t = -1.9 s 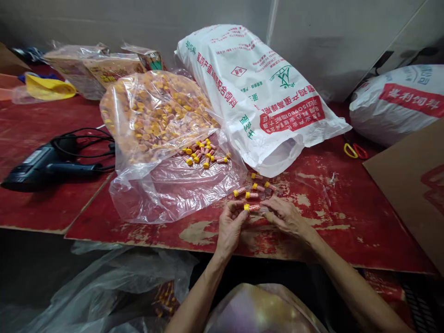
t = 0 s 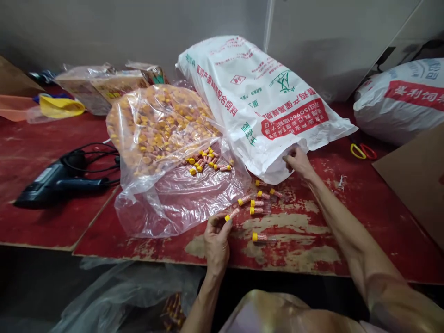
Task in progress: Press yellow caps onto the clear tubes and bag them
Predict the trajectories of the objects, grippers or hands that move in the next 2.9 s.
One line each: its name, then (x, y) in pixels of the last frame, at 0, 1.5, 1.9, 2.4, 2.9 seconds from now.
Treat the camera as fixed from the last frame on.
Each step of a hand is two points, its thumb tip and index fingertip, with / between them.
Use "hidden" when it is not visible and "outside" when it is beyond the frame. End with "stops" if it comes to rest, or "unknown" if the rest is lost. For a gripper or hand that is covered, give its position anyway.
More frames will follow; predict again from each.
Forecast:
yellow-capped pink tube: (261, 238) (275, 222) (274, 212) stops
yellow-capped pink tube: (232, 215) hidden (247, 220) stops
yellow-capped pink tube: hidden hidden hidden (219, 188) (254, 211)
left hand: (231, 219)/(226, 216) (250, 220)/(257, 212) (228, 171)/(234, 168) (219, 188)/(216, 185) (251, 215)/(246, 210)

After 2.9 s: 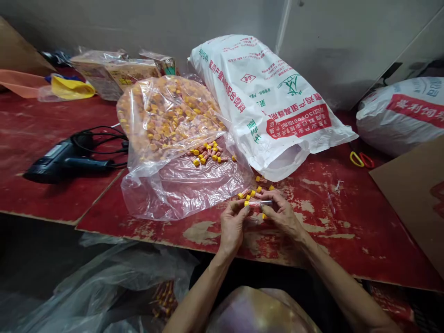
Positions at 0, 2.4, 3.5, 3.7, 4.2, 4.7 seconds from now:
yellow-capped pink tube: (253, 203) (262, 211) stops
yellow-capped pink tube: hidden (213, 201) (269, 232) (277, 240) (269, 238) (261, 237)
left hand: (250, 206)/(246, 201) (212, 204)/(208, 201) (263, 232)/(269, 226) (271, 239)/(279, 234) (262, 234)/(269, 234) (255, 239)/(258, 232)
right hand: (261, 206)/(259, 200) (281, 146)/(277, 150) (267, 237)/(268, 235) (275, 243)/(271, 238) (285, 231)/(288, 236) (270, 238)/(266, 233)

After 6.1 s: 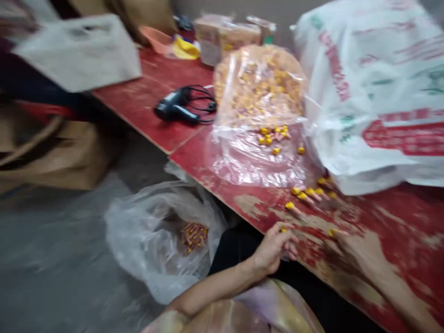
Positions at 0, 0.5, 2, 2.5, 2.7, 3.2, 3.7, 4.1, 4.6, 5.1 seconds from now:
yellow-capped pink tube: (310, 199) (310, 199) (310, 199) (310, 199) (310, 199) (310, 199) (313, 210) hidden hidden hidden
yellow-capped pink tube: (348, 218) (348, 218) (274, 239) hidden hidden hidden hidden hidden hidden hidden
yellow-capped pink tube: (294, 209) (294, 209) (302, 212) (320, 234) (318, 235) (313, 236) (280, 227) (285, 228) (285, 232) (285, 234)
yellow-capped pink tube: hidden (315, 237) (266, 230) hidden hidden hidden hidden hidden hidden hidden
yellow-capped pink tube: (287, 236) (294, 238) (257, 228) hidden hidden hidden hidden hidden hidden hidden
left hand: (298, 236)/(294, 230) (303, 230)/(297, 226) (261, 223)/(271, 214) unknown

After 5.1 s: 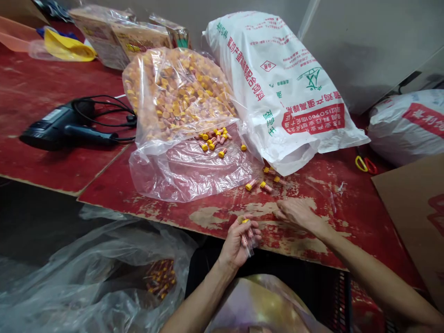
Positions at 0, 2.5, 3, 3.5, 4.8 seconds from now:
yellow-capped pink tube: (251, 185) (256, 199) hidden hidden hidden
right hand: (277, 209)/(284, 215) (261, 200)/(264, 202) (280, 205)/(283, 210) (273, 204)/(267, 198) (274, 173)/(272, 170)

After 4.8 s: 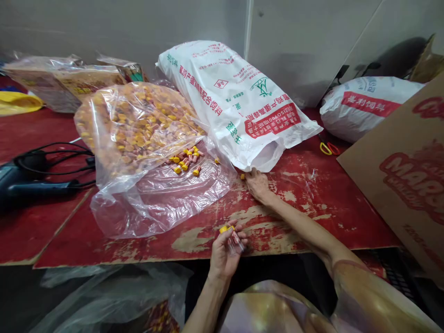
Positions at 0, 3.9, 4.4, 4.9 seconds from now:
right hand: (248, 178)/(248, 176) (234, 237)/(232, 237) unknown

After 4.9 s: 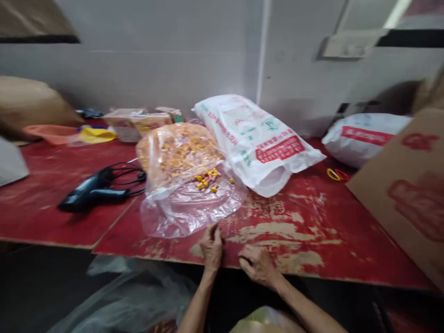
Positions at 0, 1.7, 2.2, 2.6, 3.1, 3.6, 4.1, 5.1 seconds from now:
yellow-capped pink tube: hidden (214, 201) (214, 198) (214, 197) (242, 216) (254, 228) (260, 236) (259, 213)
clear plastic tube: hidden hidden hidden hidden (270, 211) (263, 228) (266, 239) (263, 214)

